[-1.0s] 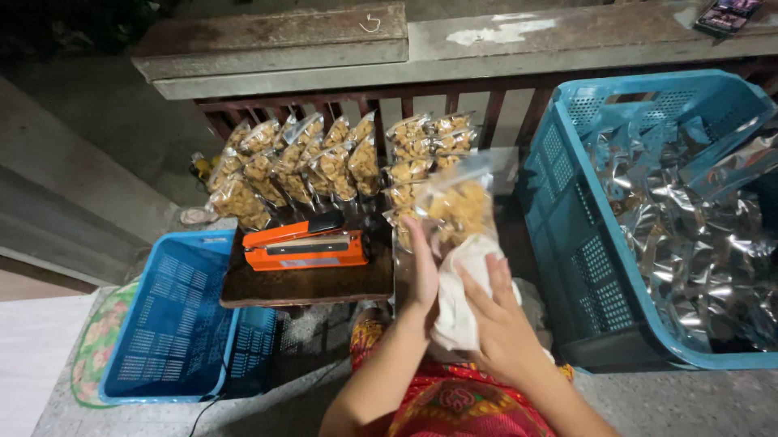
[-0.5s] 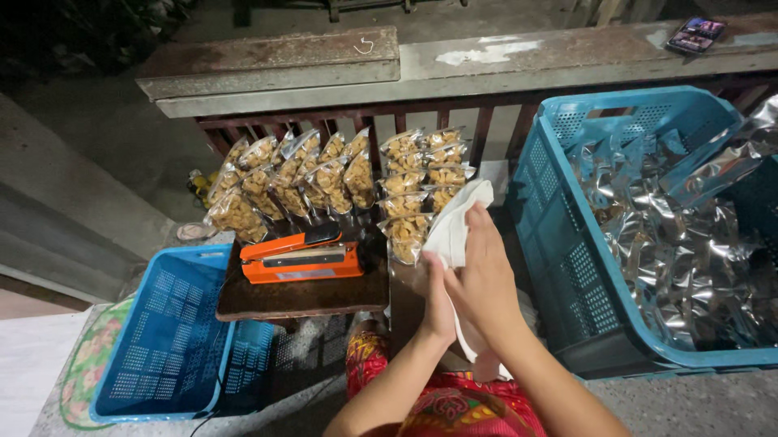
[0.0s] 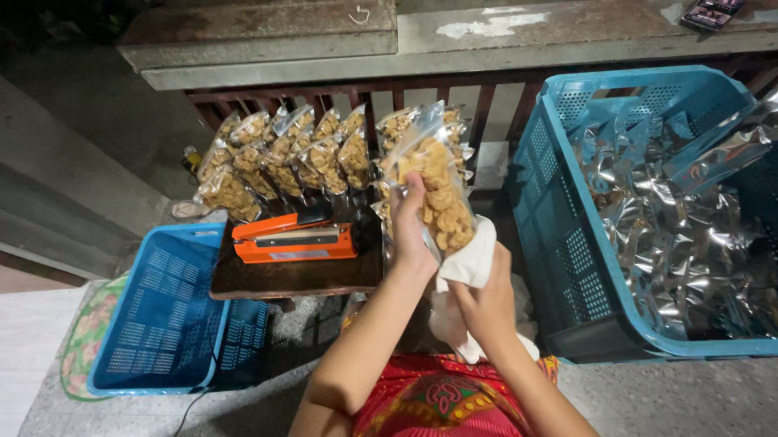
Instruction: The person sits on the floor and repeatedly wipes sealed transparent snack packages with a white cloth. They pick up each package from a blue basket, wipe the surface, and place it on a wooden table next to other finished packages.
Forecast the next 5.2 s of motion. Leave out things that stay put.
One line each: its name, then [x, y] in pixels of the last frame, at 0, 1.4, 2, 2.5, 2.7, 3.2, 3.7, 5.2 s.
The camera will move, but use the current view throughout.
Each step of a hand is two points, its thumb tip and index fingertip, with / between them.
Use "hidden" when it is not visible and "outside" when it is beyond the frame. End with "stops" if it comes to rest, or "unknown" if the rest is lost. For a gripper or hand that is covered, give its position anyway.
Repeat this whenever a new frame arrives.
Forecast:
white cloth: [468, 273] [504, 304] [499, 296] [488, 255] [463, 254] [413, 217] [449, 236] [658, 250]
clear snack package: [435, 188] [415, 203] [411, 211] [432, 247] [420, 240] [272, 158] [241, 176] [256, 187]
left hand: [412, 178]/[418, 161] [362, 189]/[379, 167] [357, 200]/[381, 175] [422, 215]/[435, 201] [389, 226]/[400, 190] [241, 130]/[248, 122] [220, 168]/[224, 164] [775, 142]/[761, 126]
right hand: [454, 276]/[483, 236] [508, 269]/[496, 257] [509, 275]/[517, 240] [482, 201]/[477, 181] [443, 202]/[444, 190] [412, 168]/[410, 144] [465, 228]/[463, 212] [718, 224]/[671, 212]

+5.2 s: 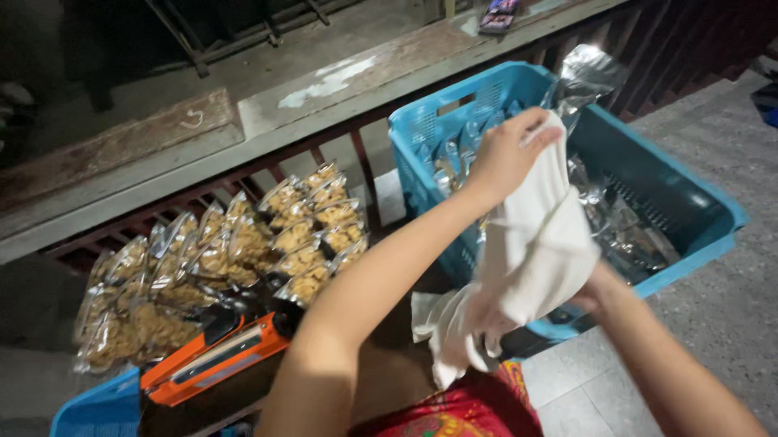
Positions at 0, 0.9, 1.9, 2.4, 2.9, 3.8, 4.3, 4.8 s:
white cloth: [523, 249] [562, 258] [472, 285] [446, 314] [416, 321] [407, 316] [437, 323] [429, 337]
clear snack package: [581, 83] [566, 70] [391, 354] [373, 383] [373, 382] [379, 382] [379, 386] [365, 377]
left hand: [558, 133]/[546, 121] [577, 98]/[542, 58] [350, 263]/[370, 283] [351, 295]/[363, 300] [377, 299]/[372, 289] [370, 297]/[383, 274] [379, 297]/[392, 283] [368, 293]/[381, 284]
right hand: [553, 211]/[520, 210] [658, 183]/[631, 183] [469, 243]/[443, 244] [442, 286]/[425, 280] [402, 340]/[388, 313] [399, 313]/[376, 266] [422, 316]/[407, 287] [421, 324]/[401, 295]

